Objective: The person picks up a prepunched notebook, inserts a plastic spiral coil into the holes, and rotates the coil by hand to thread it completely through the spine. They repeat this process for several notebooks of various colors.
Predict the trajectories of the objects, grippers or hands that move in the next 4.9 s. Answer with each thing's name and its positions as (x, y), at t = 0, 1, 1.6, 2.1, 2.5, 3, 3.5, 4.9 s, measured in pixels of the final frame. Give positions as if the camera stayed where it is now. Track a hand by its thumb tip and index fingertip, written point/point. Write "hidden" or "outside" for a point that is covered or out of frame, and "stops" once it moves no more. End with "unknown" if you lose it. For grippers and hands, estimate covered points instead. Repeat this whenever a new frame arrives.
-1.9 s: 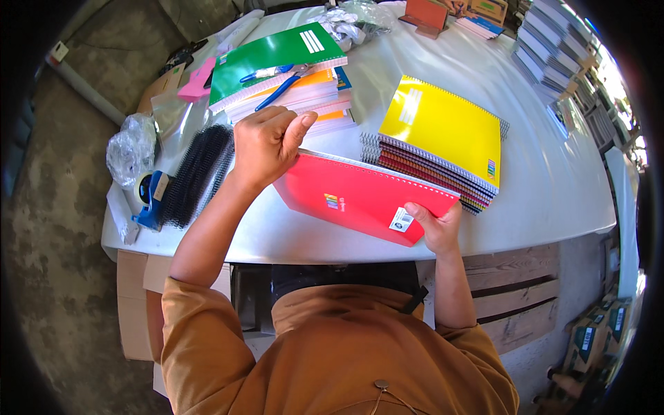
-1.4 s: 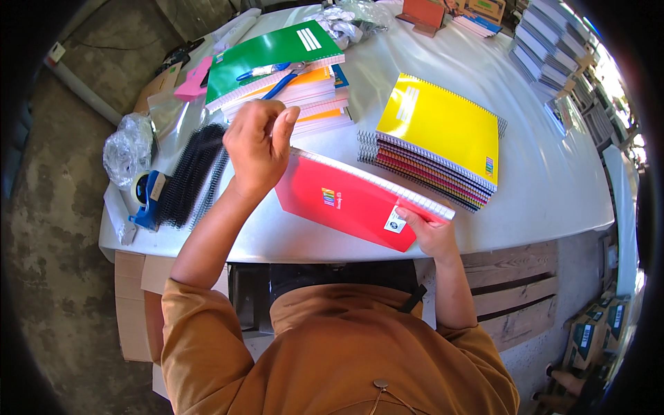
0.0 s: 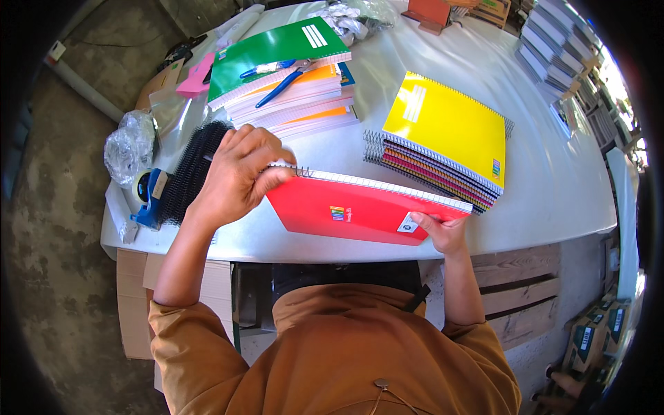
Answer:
red notebook: (358, 207) (360, 206) (360, 208) (353, 227) (348, 230) (333, 213) (333, 217) (309, 224)
black spiral coil: (282, 167) (282, 166) (288, 175) (240, 167) (266, 193) (288, 172) (348, 233) (326, 235)
left hand: (294, 179)/(284, 163) (292, 109)/(288, 105) (284, 112)/(258, 74) (313, 259)/(280, 187) (333, 275)/(301, 219) (357, 277)/(336, 215) (356, 226)/(301, 142) (375, 248)/(385, 227)
right hand: (415, 214)/(417, 201) (412, 215)/(410, 202) (409, 223)/(402, 202) (386, 252)/(383, 226) (381, 252)/(381, 226) (372, 247)/(370, 218) (369, 241)/(360, 216) (359, 237)/(417, 166)

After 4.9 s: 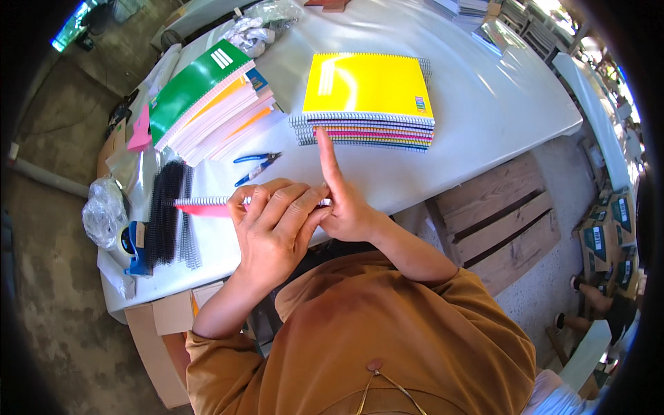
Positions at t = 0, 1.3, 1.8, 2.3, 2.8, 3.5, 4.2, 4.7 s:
red notebook: (249, 207) (372, 85) (376, 81) (371, 86) (363, 82) stops
black spiral coil: (244, 201) (371, 122) (375, 117) (368, 121) (360, 112) stops
left hand: (316, 210)/(316, 188) (319, 110)/(308, 99) (303, 103)/(298, 110) (289, 116)/(305, 114) (212, 90)/(199, 77) (201, 96)/(198, 93) (181, 82)/(183, 88) (183, 82)/(187, 90)
right hand: (305, 208)/(325, 128) (423, 118)/(432, 104) (423, 124)/(435, 108) (430, 117)/(432, 107) (443, 123)/(463, 110) (332, 120)/(327, 93) (230, 52)/(240, 57) (218, 41)/(239, 50)

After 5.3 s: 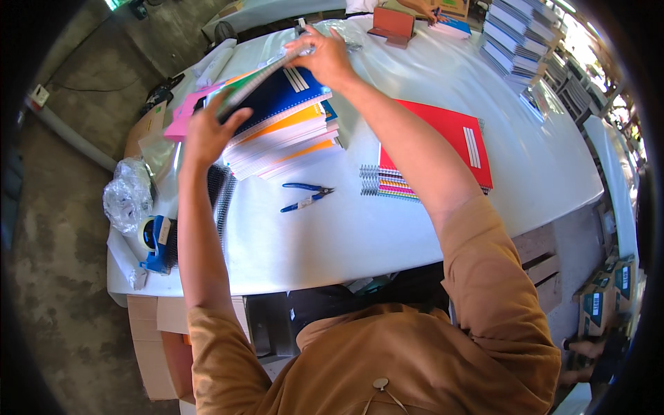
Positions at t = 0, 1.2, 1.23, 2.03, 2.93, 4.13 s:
green notebook: (254, 81) (348, 219) (349, 217) (362, 216) stops
black spiral coil: hidden hidden hidden hidden (214, 220) (239, 244)
left hand: (238, 108)/(223, 90) (232, 209)/(220, 200) (230, 207)/(216, 203) (226, 197)/(218, 197) (207, 191)/(201, 196) (251, 184)/(252, 215)
right hand: (284, 66)/(290, 52) (400, 220)/(391, 203) (400, 219)/(391, 203) (416, 218)/(411, 200) (416, 216)/(412, 197) (417, 221)/(411, 206)

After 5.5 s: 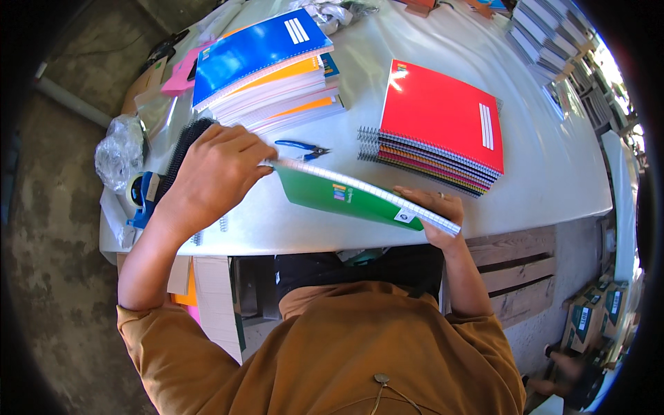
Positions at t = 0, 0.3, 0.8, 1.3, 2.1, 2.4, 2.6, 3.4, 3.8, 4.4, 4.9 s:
green notebook: (355, 197) (346, 200) (348, 214) (356, 215) (360, 194) (361, 193) (363, 193) (369, 205) (358, 206) (341, 235) (385, 176)
black spiral coil: (213, 127) (224, 136) (244, 166) (236, 166) (268, 152) (271, 150) (273, 148) (240, 142) (238, 149) (215, 190) (283, 119)
left hand: (259, 168)/(261, 142) (309, 219)/(274, 156) (292, 212)/(216, 162) (289, 209)/(231, 141) (271, 139)/(259, 135) (264, 110)/(264, 117) (252, 99)/(266, 105) (327, 239)/(298, 182) (279, 182)/(181, 130) (299, 132)/(290, 130) (306, 140)/(301, 125)
right hand: (412, 212)/(402, 193) (398, 224)/(393, 204) (393, 232)/(390, 210) (399, 231)/(397, 210) (416, 202)/(417, 189) (419, 199)/(421, 187) (423, 199)/(424, 186) (424, 236)/(413, 204) (409, 236)/(401, 208) (391, 246)/(383, 234) (436, 191)/(437, 177)

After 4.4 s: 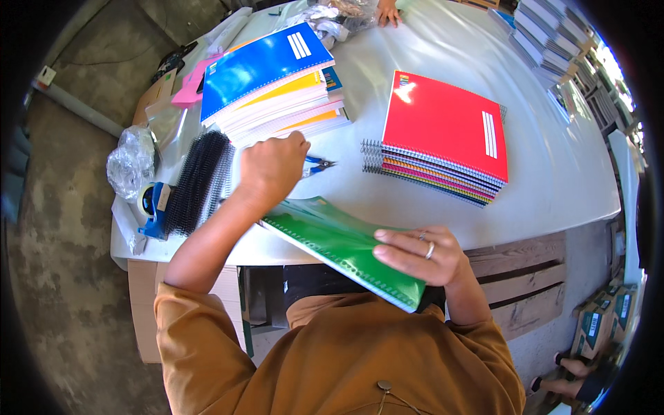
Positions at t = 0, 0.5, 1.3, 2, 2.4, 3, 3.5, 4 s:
green notebook: (342, 247) (387, 189) (379, 195) (374, 206) (363, 219) (366, 229) (353, 225) (364, 222)
black spiral coil: (223, 202) (287, 135) (271, 145) (240, 140) (253, 159) (279, 183) (295, 183) (360, 244)
left hand: (303, 147)/(295, 145) (309, 155)/(305, 140) (278, 140)/(274, 154) (335, 196)/(298, 121) (321, 245)/(282, 195) (347, 275)/(337, 223) (361, 283)/(357, 227) (370, 260)/(372, 182)
right hand: (392, 258)/(383, 246) (438, 203)/(440, 189) (440, 203)/(442, 192) (420, 229)/(419, 210) (403, 243)/(402, 221) (390, 253)/(393, 228) (384, 250)/(386, 226) (377, 258)/(372, 242)

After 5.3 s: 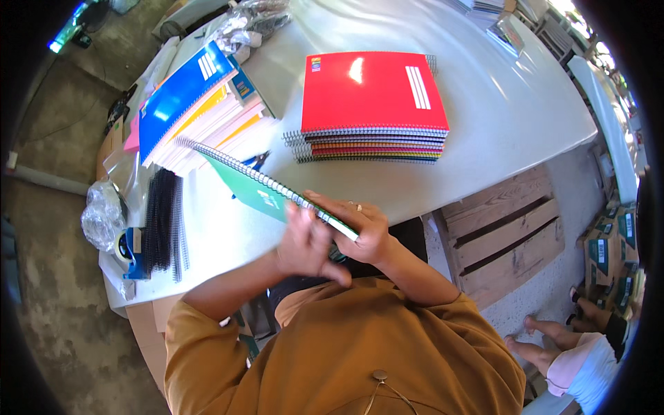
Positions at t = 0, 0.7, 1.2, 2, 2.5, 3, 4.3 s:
green notebook: (275, 195) (264, 199) (282, 203) (376, 83) (374, 88) stops
black spiral coil: (254, 174) (258, 173) (278, 183) (375, 45) (376, 49) (367, 49) (367, 49)
left hand: (345, 265)/(329, 207) (362, 225)/(354, 178) (319, 192)/(302, 160) (308, 105)/(303, 112) (305, 115)/(297, 125) (196, 100)/(194, 101) (185, 93)/(183, 88)
right hand: (320, 228)/(313, 197) (322, 210)/(324, 190) (322, 202)/(321, 171) (452, 104)/(442, 102) (452, 114)/(454, 116) (385, 166)/(386, 159) (364, 167)/(361, 159)

